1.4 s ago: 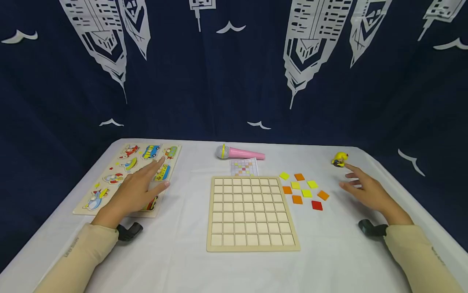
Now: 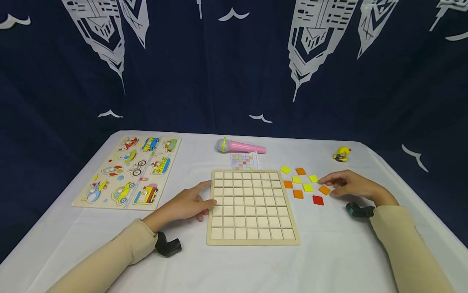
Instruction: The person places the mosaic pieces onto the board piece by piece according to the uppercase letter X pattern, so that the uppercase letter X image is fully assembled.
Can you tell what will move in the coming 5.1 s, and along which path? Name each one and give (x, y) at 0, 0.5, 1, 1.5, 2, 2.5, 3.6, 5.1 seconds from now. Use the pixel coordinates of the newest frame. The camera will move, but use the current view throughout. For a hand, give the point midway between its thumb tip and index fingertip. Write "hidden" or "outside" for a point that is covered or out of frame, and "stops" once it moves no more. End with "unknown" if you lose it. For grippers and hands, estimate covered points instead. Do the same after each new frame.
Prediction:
orange square mosaic tile: (324, 190) (325, 190) (319, 187) (310, 183) (298, 178) (287, 175) (255, 173) (233, 178)
right hand: (329, 189) (330, 190) (324, 188) (315, 186) (305, 180) (294, 177) (261, 175) (239, 181)

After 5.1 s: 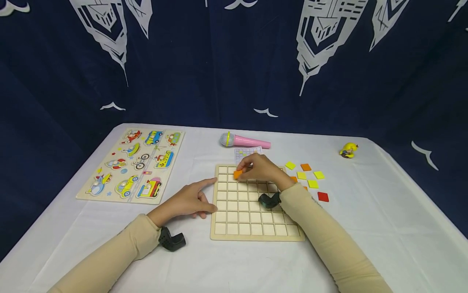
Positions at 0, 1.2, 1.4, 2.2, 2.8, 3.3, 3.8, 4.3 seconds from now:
right hand: (244, 177) (243, 177) (249, 176) (276, 177) (297, 178) (310, 178) (318, 183) (319, 185)

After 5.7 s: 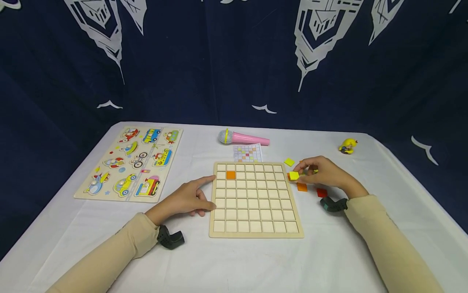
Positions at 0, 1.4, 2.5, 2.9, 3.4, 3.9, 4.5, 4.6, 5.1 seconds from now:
yellow square mosaic tile: (294, 175) (272, 175) stops
orange square mosaic tile: (302, 187) (302, 187) (302, 187) (302, 187) (302, 187) (302, 187) (301, 186) (301, 185) (292, 184)
right hand: (301, 177) (280, 176) (287, 174) (299, 178) (308, 184) (309, 187) (309, 186) (308, 186) (300, 186)

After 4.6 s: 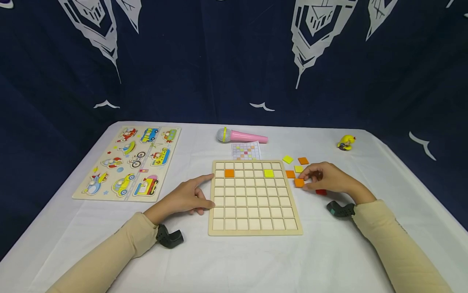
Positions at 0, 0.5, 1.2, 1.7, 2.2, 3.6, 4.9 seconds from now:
orange square mosaic tile: (299, 182) (290, 182) (272, 177) (261, 178) (250, 180) (239, 181) (240, 181)
right hand: (306, 184) (298, 183) (280, 179) (269, 180) (258, 181) (249, 181) (296, 162)

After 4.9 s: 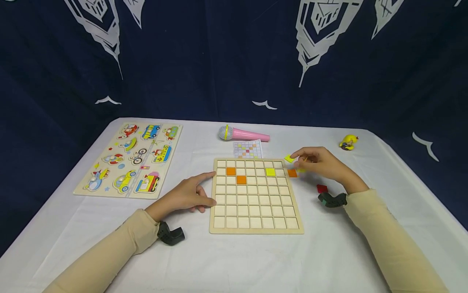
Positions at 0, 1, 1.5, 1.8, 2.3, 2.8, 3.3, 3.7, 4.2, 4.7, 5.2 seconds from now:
yellow square mosaic tile: (319, 168) (319, 168) (319, 168) (319, 167) (317, 167) (308, 166) (297, 168) (288, 172) (281, 174) (272, 176) (263, 178)
right hand: (299, 161) (325, 162) (326, 165) (325, 167) (324, 168) (315, 167) (304, 169) (296, 173) (290, 175) (280, 178) (271, 180)

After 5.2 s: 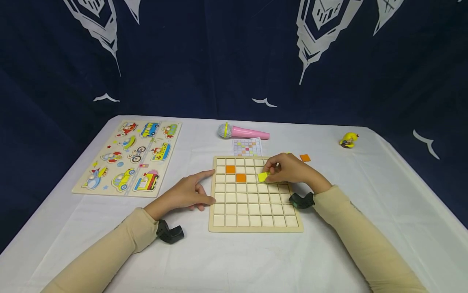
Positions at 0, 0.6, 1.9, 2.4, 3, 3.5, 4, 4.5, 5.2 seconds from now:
red square mosaic tile: (322, 187) (322, 187) (322, 187) (322, 187) (314, 186) (303, 181) (292, 181) (281, 182) (266, 183)
right hand: (271, 178) (275, 177) (326, 178) (327, 186) (321, 186) (311, 183) (301, 184) (290, 184) (275, 185)

